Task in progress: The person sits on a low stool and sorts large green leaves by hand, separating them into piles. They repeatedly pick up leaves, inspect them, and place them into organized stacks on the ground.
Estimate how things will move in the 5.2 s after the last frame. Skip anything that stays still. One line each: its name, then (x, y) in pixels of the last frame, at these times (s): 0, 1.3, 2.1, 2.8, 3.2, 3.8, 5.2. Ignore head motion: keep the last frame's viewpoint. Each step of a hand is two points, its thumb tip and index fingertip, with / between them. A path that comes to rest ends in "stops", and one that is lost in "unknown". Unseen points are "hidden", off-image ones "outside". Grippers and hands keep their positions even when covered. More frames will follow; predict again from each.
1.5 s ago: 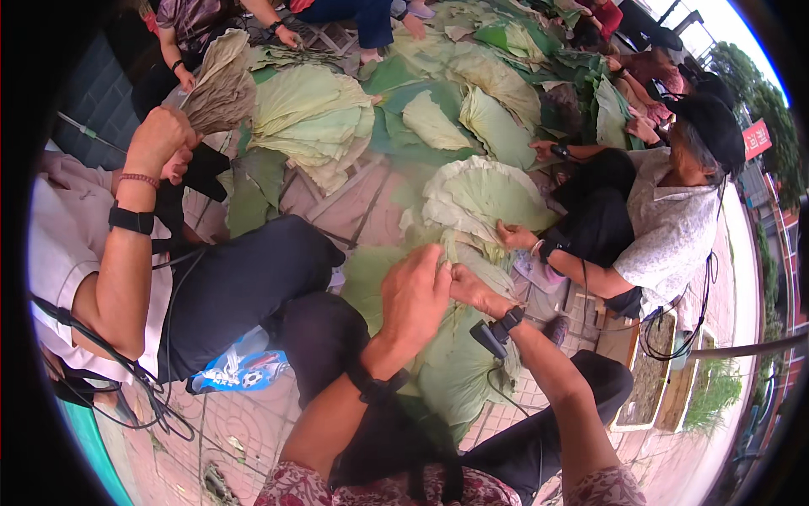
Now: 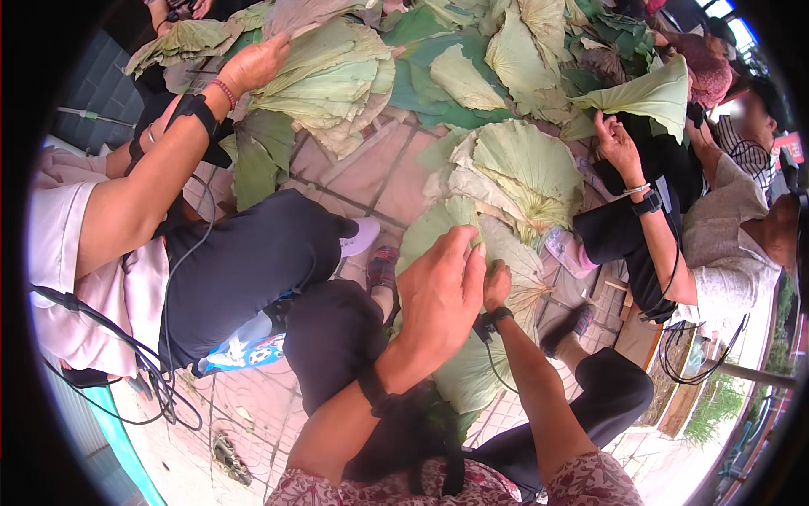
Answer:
light green lotus leaf: (445, 240) (496, 342) (521, 166) (530, 186) (530, 186) hidden hidden
pale wrinkled lotus leaf: (516, 259) (516, 259) (516, 259) (516, 259) (516, 259) (516, 259) (509, 292)
pale green fan-shaped lotus leaf: hidden hidden (490, 355) (490, 355) (479, 364) (452, 403) hidden
left hand: (480, 254)/(473, 238) (508, 268)/(499, 254) (517, 288)/(512, 286) (519, 260)/(514, 247) (528, 259)/(516, 254) (500, 262)/(489, 262) (504, 279)/(494, 274)
right hand: (479, 273)/(492, 266) (503, 307)/(511, 313) (544, 204)/(544, 204) (509, 334)/(517, 330) (498, 358)/(509, 345) (500, 358)/(505, 355) (545, 263)/(551, 258)

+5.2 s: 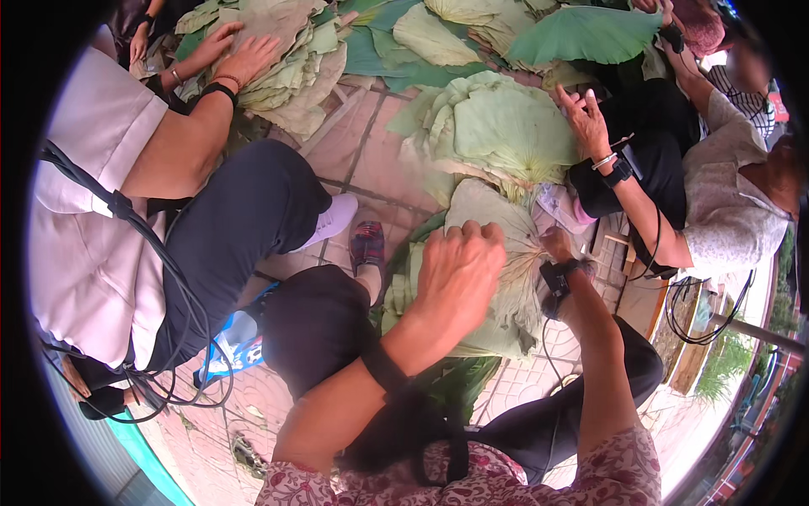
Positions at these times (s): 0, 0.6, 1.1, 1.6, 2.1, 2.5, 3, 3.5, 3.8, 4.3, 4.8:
pale wrinkled lotus leaf: (503, 259) (507, 271) (467, 328) (471, 333) (550, 87) (518, 112) (490, 132) (509, 116) (514, 134) hidden hidden
pale green fan-shaped lotus leaf: hidden hidden hidden (484, 325) (484, 325) (484, 325) (484, 325) (484, 325) (484, 325) (481, 321) (458, 337)
left hand: (492, 250)/(481, 245) (496, 259)/(496, 246) (474, 243)/(474, 241) (476, 220)/(464, 219) (476, 229)/(470, 211) (494, 229)/(483, 227) (486, 241)/(479, 236) (491, 243)/(483, 237) (485, 220)/(470, 223) (493, 216)/(480, 218) (462, 232)/(457, 234)
right hand: (541, 222)/(547, 217) (525, 273)/(531, 271) (488, 312)/(487, 310) (532, 193)/(525, 191) (587, 128)/(582, 123) (571, 121)/(570, 119) (518, 162)/(517, 167) (528, 157)/(521, 166) (524, 232)/(526, 232) (514, 285)/(527, 276) (474, 335)/(486, 326)

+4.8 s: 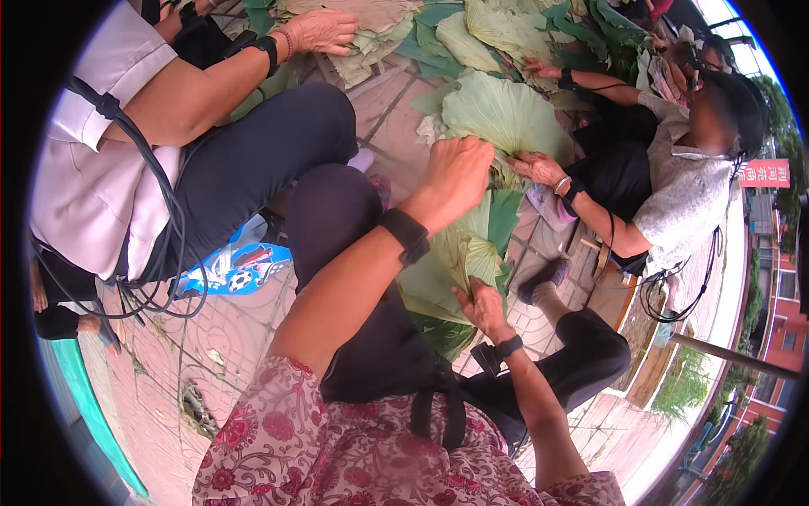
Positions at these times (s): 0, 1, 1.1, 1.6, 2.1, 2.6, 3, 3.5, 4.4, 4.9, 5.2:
pale green fan-shaped lotus leaf: (455, 272) (510, 248) (513, 237) (516, 235) (535, 243) (537, 231) (556, 200) (556, 61) (519, 110) stops
folded two-tone green lotus leaf: (436, 281) (464, 344) (465, 344) (484, 347) (524, 352) (540, 310) (526, 200) (554, 128) (568, 124) (577, 171) (570, 204)
left hand: (481, 163)/(476, 166) (520, 259)/(498, 260) (519, 261)/(498, 258) (513, 267)/(489, 261) (490, 280)/(483, 260) (483, 251)/(482, 236) (479, 243)/(480, 229) (485, 246)/(483, 227) (493, 238)/(491, 222) (502, 233)/(502, 219) (509, 253)/(508, 237)
right hand: (460, 288)/(472, 283) (514, 268)/(511, 272) (513, 270)/(511, 273) (506, 276)/(499, 271) (497, 286)/(493, 291) (490, 282)/(493, 260) (549, 238)/(544, 216) (556, 128)/(558, 124) (519, 202)/(514, 196) (512, 255)/(510, 242) (500, 281)/(508, 259)

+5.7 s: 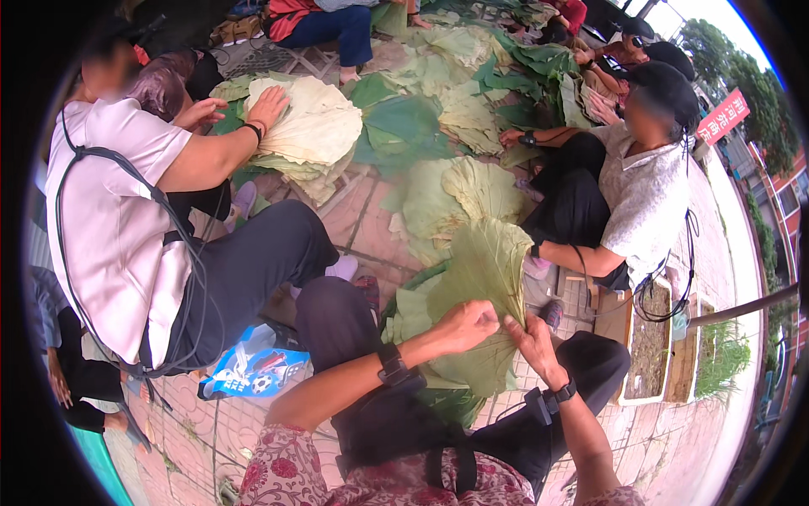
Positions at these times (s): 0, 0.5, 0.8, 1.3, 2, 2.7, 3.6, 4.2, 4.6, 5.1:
folded two-tone green lotus leaf: (483, 293) (462, 203) (476, 147) (454, 185) (464, 190) hidden hidden hidden hidden hidden
light green veined lotus leaf: hidden (430, 322) (430, 322) (430, 322) (462, 344) (448, 335) (441, 326) (449, 188) stops
left hand: (495, 325)/(488, 322) (489, 331)/(480, 332) (496, 322)/(488, 323) (486, 332)/(487, 327) (470, 273)/(466, 274) (459, 273)/(456, 276) (464, 282)/(463, 280) (473, 286)/(470, 284) (474, 284)/(471, 282) (472, 258)/(469, 260)
right hand: (509, 318)/(509, 319) (505, 225)/(499, 235) (531, 174)/(523, 176) (485, 218)/(486, 219) (485, 316)/(488, 315) (461, 323)/(466, 319) (445, 283)/(445, 289) (491, 227)/(488, 227) (499, 219)/(494, 224) (478, 332)/(485, 320)

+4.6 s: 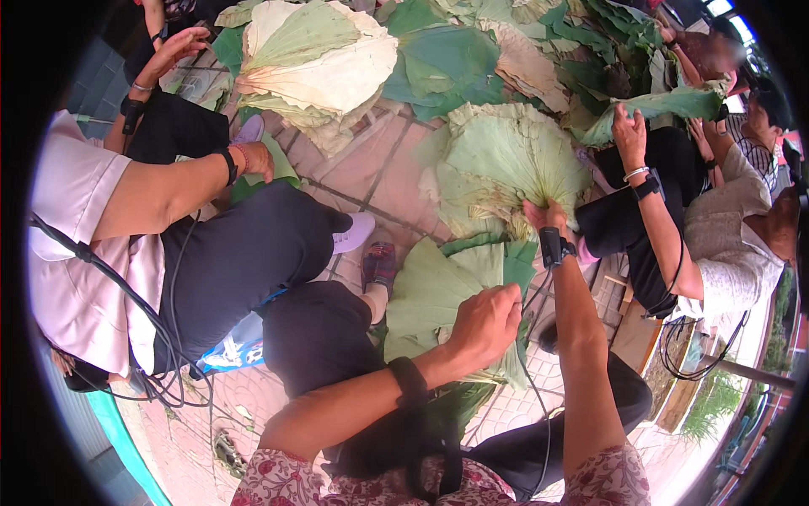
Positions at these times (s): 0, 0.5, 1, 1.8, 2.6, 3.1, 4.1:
light green folded lotus leaf: (427, 297) (427, 297) (427, 302) (428, 190) (488, 167) (475, 212) (475, 212)
brown dried lotus leaf: hidden (477, 353) (477, 353) (477, 353) (477, 353) (477, 353) (472, 321)
left hand: (516, 307)/(513, 302) (522, 276)/(518, 275) (512, 274)/(507, 270) (516, 285)/(513, 281) (517, 292)/(515, 288) (505, 277)/(500, 272) (495, 327)/(510, 314)
right hand: (550, 197)/(542, 199) (499, 316)/(509, 303) (488, 326)/(499, 316) (553, 210)/(553, 207) (525, 199)/(519, 204) (493, 314)/(503, 299) (525, 330)/(518, 315)

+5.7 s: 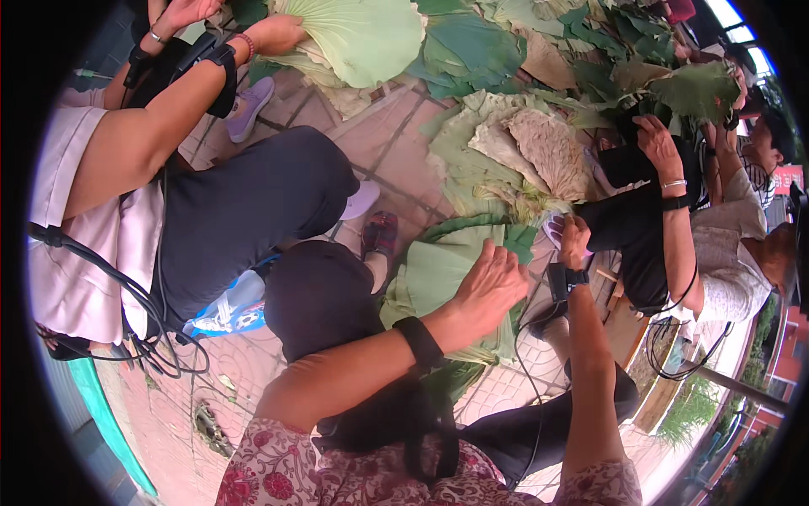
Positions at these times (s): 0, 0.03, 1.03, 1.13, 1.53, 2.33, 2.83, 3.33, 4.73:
green lotus leaf with dark face: (442, 285) (442, 285) (472, 325) (470, 339) (608, 472) outside (555, 422) (560, 371) (568, 357)
left hand: (493, 292)/(508, 272) (494, 288)/(508, 267) (512, 258)/(517, 243) (499, 259)/(501, 249) (523, 275)/(514, 269) (551, 318)/(532, 317) (515, 304)/(509, 295) (499, 310)/(508, 307) (510, 303)/(510, 292)
right hand: (567, 212)/(560, 213) (563, 222)/(556, 222) (487, 299)/(492, 291) (495, 298)/(499, 289) (596, 357)/(593, 348) (564, 366)/(558, 357) (532, 310)/(533, 298) (507, 321)/(505, 314) (520, 326)/(520, 315)

